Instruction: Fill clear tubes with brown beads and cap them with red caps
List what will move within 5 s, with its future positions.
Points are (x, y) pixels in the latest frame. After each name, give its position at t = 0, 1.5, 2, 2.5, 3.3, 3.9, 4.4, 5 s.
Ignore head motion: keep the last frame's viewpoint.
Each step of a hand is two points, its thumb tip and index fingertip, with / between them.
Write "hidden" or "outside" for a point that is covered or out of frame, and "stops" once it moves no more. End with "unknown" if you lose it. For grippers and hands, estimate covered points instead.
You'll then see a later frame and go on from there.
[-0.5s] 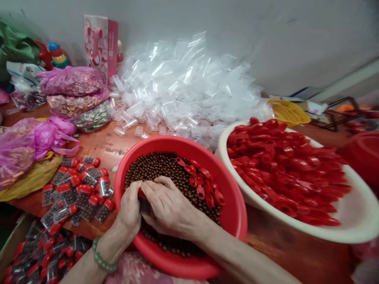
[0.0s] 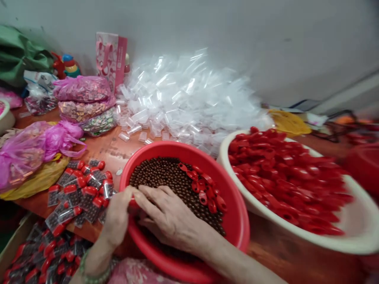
bunch of clear plastic tubes: hidden (162, 131) (171, 133) (186, 110) (164, 179) stops
bunch of clear plastic tubes: hidden hidden hidden hidden (161, 135) (161, 135) (170, 135) (188, 114)
left hand: (132, 195)/(144, 199) (152, 133)/(139, 116) (172, 134)/(167, 117) (195, 115)/(188, 90) (143, 147)/(147, 137) (139, 163)/(139, 145) (168, 148)/(170, 133) (193, 133)/(194, 98)
right hand: (144, 214)/(133, 194) (166, 136)/(177, 119) (165, 123)/(167, 120) (187, 101)/(178, 105) (197, 147)/(193, 140) unknown

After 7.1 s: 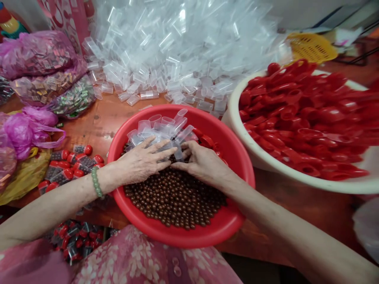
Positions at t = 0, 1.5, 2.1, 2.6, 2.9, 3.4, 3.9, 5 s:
clear plastic tube: hidden hidden (185, 201) (187, 189) (178, 183) (175, 186) (172, 193) (165, 181)
left hand: (158, 170)/(173, 165) (154, 183)/(153, 169) (162, 184)/(161, 175) (208, 203)/(204, 171) (195, 190)/(195, 193) (196, 195)/(190, 193) (189, 201)/(191, 194) (185, 183)/(182, 178)
right hand: (174, 164)/(179, 152) (185, 181)/(182, 188) (189, 205)/(173, 198) (196, 200)/(182, 191) (190, 189)/(179, 178) (182, 193)/(187, 190) (202, 184)/(194, 178) (203, 166)/(202, 155)

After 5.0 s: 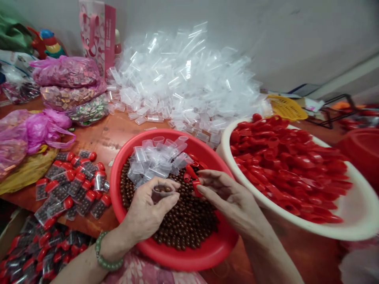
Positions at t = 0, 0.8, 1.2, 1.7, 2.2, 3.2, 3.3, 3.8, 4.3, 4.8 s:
clear plastic tube: (163, 192) (168, 200) (165, 198) (166, 199) (164, 197) (160, 211) (162, 212) (166, 210) (159, 207) (156, 207)
red plastic cap: (196, 186) (181, 196) (180, 195) (183, 197) (184, 202) (177, 183) (170, 183) (170, 199) (161, 195) (157, 191)
left hand: (180, 196)/(179, 192) (179, 202)/(184, 195) (177, 202)/(183, 196) (182, 206)/(182, 194) (182, 205)/(181, 197) (175, 237)/(181, 205) (174, 228)/(184, 211) (179, 222)/(177, 215) (174, 213)/(174, 209) (146, 172)/(172, 202)
right hand: (197, 186)/(197, 176) (182, 202)/(179, 174) (181, 208)/(181, 166) (183, 215)/(175, 184) (186, 208)/(178, 195) (173, 186)/(172, 174) (167, 187)/(166, 176) (170, 203)/(166, 198) (155, 215)/(156, 187) (153, 212)/(151, 184)

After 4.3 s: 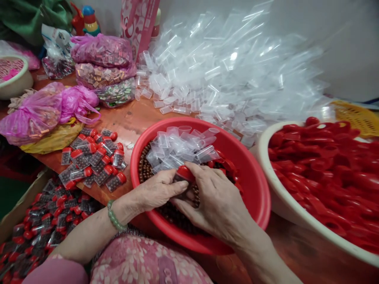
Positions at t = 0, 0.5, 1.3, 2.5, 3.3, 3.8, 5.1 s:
clear plastic tube: (181, 184) (176, 184) (175, 191) hidden hidden hidden hidden
red plastic cap: (185, 173) (180, 170) (178, 178) hidden hidden hidden hidden
clear plastic tube: hidden hidden hidden (189, 179) (177, 192) (188, 186) (187, 171)
left hand: (202, 186)/(196, 188) (171, 151)/(195, 183) (180, 170)/(185, 184) (162, 178)/(164, 169) (155, 170)/(158, 173) (183, 197)/(195, 173) (182, 175)/(188, 178)
right hand: (173, 191)/(180, 165) (171, 190)/(175, 162) (172, 196)/(176, 165) (194, 186)/(179, 176) (181, 198)/(173, 196) (186, 200)/(178, 184) (195, 176)/(188, 168)

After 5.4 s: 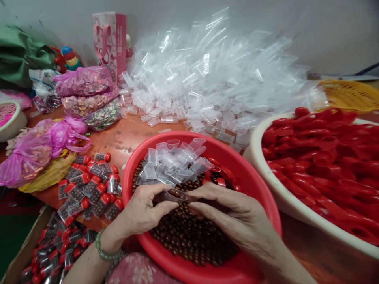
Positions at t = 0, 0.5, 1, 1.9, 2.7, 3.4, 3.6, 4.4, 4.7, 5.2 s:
clear plastic tube: (174, 196) (173, 198) (173, 199) (174, 214) (163, 206) (156, 198) (158, 199) (159, 197) (161, 202) (159, 198)
red plastic cap: hidden hidden (216, 176) (223, 203) (192, 198) (189, 209) (195, 208) (176, 200) (180, 209) (189, 203)
left hand: (178, 203)/(180, 202) (184, 210)/(186, 203) (184, 206)/(183, 199) (196, 233)/(187, 218) (186, 219)/(177, 208) (177, 205)/(172, 196) (179, 206)/(173, 200) (179, 204)/(174, 200) (181, 206)/(177, 203) (179, 203)/(177, 199)
right hand: (191, 204)/(183, 203) (227, 196)/(218, 197) (224, 193)/(211, 184) (189, 205)/(192, 214) (192, 207)/(180, 188) (195, 219)/(191, 203) (199, 212)/(208, 202) (181, 205)/(163, 186) (179, 214)/(167, 194) (187, 208)/(187, 199)

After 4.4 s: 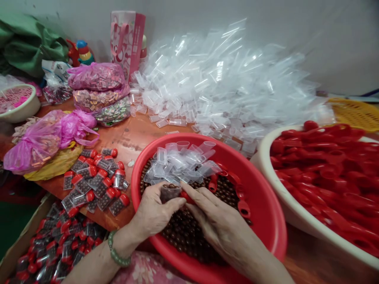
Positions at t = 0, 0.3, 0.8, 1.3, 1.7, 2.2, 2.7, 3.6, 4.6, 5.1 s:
clear plastic tube: (170, 192) (172, 197) (171, 193) (188, 199) (191, 207) (188, 202) (184, 205) (183, 210) (179, 206) (180, 206)
red plastic cap: (187, 196) (193, 206) (201, 200) (218, 192) (223, 194) (217, 194) (192, 197) (186, 199) (181, 195) (183, 190)
left hand: (191, 200)/(185, 197) (194, 202)/(188, 200) (195, 198)/(188, 196) (205, 217)/(211, 207) (206, 219)/(214, 202) (201, 214)/(210, 206) (199, 219)/(209, 209) (197, 221)/(193, 220) (199, 213)/(189, 223) (173, 172)/(198, 204)
right hand: (192, 202)/(175, 182) (191, 210)/(180, 190) (199, 204)/(200, 196) (219, 192)/(228, 187) (222, 195)/(230, 188) (212, 199)/(222, 189) (191, 204)/(193, 197) (188, 206)/(184, 202) (173, 212)/(173, 186) (168, 211)/(175, 177)

